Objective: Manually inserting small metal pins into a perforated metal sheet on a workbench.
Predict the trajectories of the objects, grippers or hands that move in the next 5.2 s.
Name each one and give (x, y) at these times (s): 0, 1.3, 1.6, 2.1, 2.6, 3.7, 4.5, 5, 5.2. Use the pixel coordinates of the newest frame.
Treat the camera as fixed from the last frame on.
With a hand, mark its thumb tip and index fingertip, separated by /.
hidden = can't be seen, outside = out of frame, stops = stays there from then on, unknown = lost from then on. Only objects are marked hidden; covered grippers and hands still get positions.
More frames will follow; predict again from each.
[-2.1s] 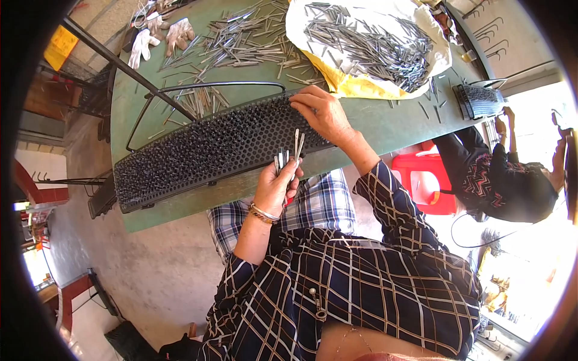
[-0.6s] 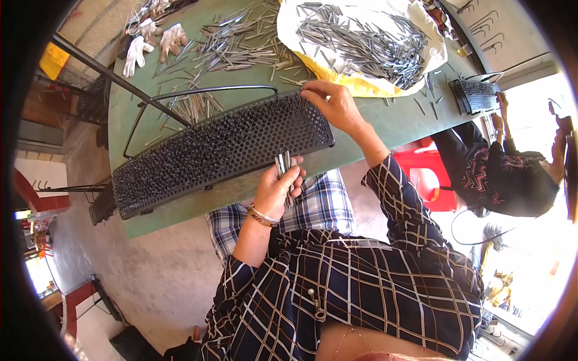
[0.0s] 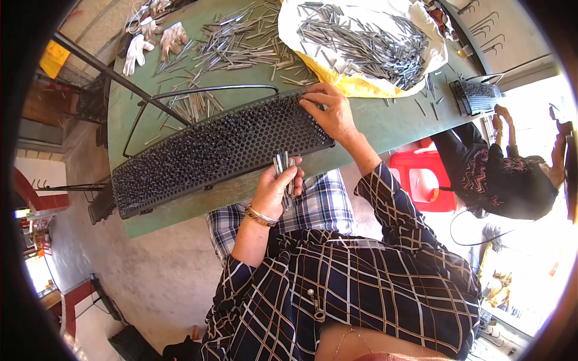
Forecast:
bundle of metal pins: (284, 173) (286, 175) (286, 167) (288, 171) (288, 175) (282, 174) (277, 168) (266, 167) (269, 167)
few metal pins: hidden hidden hidden hidden hidden hidden (287, 151) (282, 146) (283, 138)
left hand: (295, 167)/(300, 161) (295, 167)/(301, 159) (299, 165)/(298, 157) (298, 167)/(301, 157) (299, 170)/(302, 164) (291, 168)/(297, 164) (285, 166)/(293, 162) (276, 161)/(283, 162) (278, 161)/(286, 160)
right hand: (305, 104)/(306, 96) (291, 158)/(295, 155) (297, 158)/(299, 157) (317, 93)/(318, 86) (316, 102)/(314, 95) (320, 101)/(322, 96) (288, 134)/(287, 138) (282, 130)/(283, 133) (288, 118)/(287, 121)

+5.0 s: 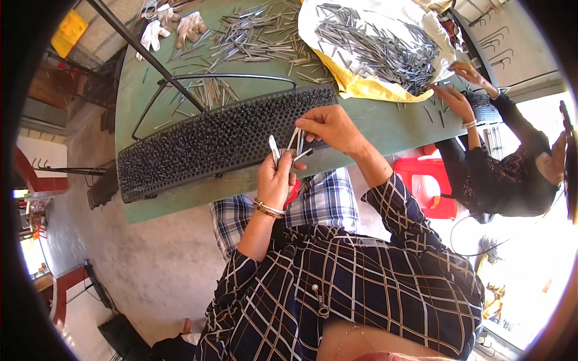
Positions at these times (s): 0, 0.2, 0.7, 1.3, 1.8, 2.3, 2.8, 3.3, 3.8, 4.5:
bundle of metal pins: (279, 159) (282, 160) (288, 162) stops
left hand: (290, 153)/(296, 155) (292, 154)/(299, 154) (297, 158)/(307, 158) (297, 158)/(306, 159) (296, 157)/(306, 158) (296, 158)/(306, 159) (297, 156)/(307, 157) (297, 157)/(307, 157) (297, 158)/(308, 158) (292, 151)/(303, 149)
right hand: (299, 123)/(299, 126) (305, 112)/(304, 115) (304, 98)/(306, 95) (300, 101)/(300, 95) (300, 103)/(299, 97) (301, 101)/(299, 95) (304, 101)/(302, 96) (302, 106)/(299, 99) (302, 106)/(301, 98) (313, 117)/(310, 113)

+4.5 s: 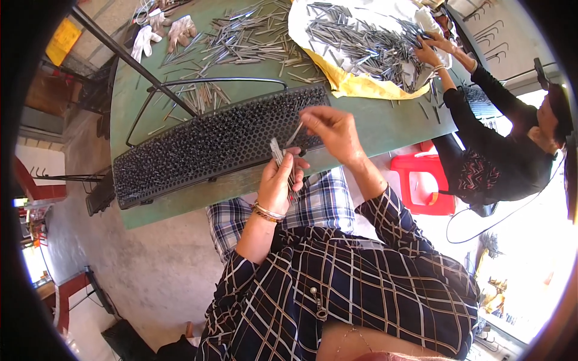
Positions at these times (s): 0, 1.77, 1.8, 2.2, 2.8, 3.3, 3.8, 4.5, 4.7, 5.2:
bundle of metal pins: (283, 164) (293, 164) (293, 164) (289, 162) (298, 158) (296, 159) (298, 166) stops
left hand: (286, 153)/(297, 150) (297, 158)/(309, 162) (298, 159)/(309, 163) (293, 154)/(305, 158) (307, 155)/(313, 160) (306, 158)/(314, 164) (304, 158)/(314, 162) stops
right hand: (306, 117)/(303, 113) (319, 94)/(318, 88) (318, 94)/(316, 88) (314, 98)/(312, 94) (317, 96)/(315, 90) (313, 96)/(311, 89) (318, 94)/(316, 88) (315, 94)/(312, 88) (317, 94)/(314, 88) (314, 103)/(311, 97)

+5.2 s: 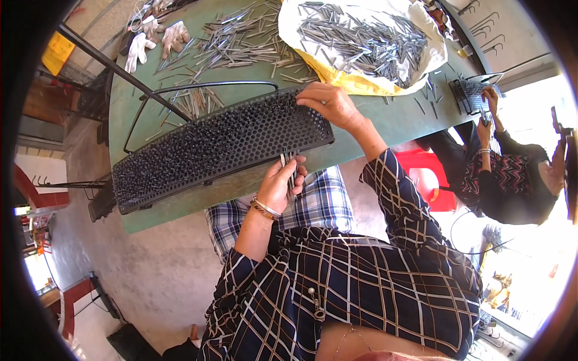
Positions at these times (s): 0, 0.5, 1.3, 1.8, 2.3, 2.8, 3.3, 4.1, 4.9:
bundle of metal pins: (289, 170) (292, 171) (287, 167) (290, 166) (293, 167) (291, 169) (270, 148) (295, 168) (294, 169)
left hand: (293, 160)/(303, 160) (296, 159)/(305, 158) (293, 157)/(303, 154) (295, 158)/(305, 157) (303, 163)/(311, 161) (299, 165)/(307, 164) (282, 137)/(289, 130) (306, 163)/(309, 157) (300, 162)/(312, 160)
right hand: (304, 103)/(301, 97) (300, 108)/(299, 101) (305, 99)/(308, 95) (304, 102)/(306, 97) (291, 144)/(291, 146) (315, 93)/(316, 87) (323, 112)/(306, 106) (297, 131)/(295, 133) (309, 100)/(310, 91)

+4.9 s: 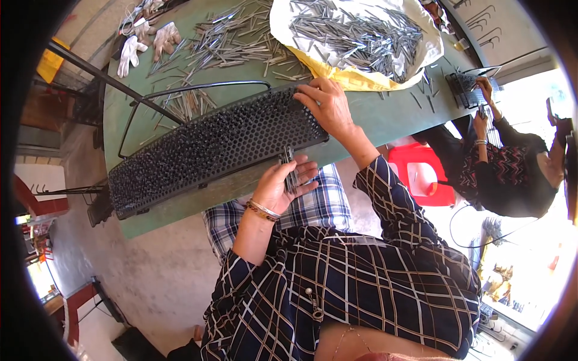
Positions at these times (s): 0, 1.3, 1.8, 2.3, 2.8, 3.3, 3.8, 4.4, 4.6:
bundle of metal pins: (288, 169) (283, 163) (270, 165) (273, 167) (273, 172) (271, 170) stops
left hand: (294, 162)/(306, 159) (288, 156)/(297, 153) (274, 158)/(284, 156) (277, 160)/(287, 158) (275, 164)/(285, 161) (278, 164)/(287, 158) (280, 164)/(288, 158) (276, 163)/(285, 157) (275, 161)/(287, 157)
right hand: (301, 98)/(302, 89) (285, 145)/(287, 143) (270, 105)/(270, 102) (260, 109)/(262, 103) (259, 120)/(256, 111) (264, 118)/(254, 106) (259, 122)/(249, 114) (268, 122)/(248, 113) (270, 124)/(248, 116)

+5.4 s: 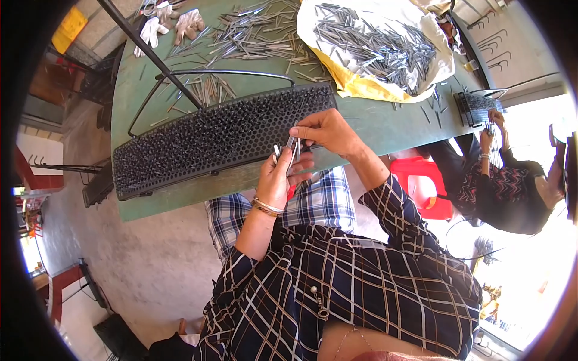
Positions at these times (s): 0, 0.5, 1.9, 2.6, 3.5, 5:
few metal pins: (294, 146) (296, 112) hidden hidden hidden hidden
right hand: (292, 132)/(295, 134) (298, 97)/(299, 93) (291, 100)/(290, 94) (291, 110)/(291, 103) (307, 96)/(307, 90) (300, 110)/(303, 102)

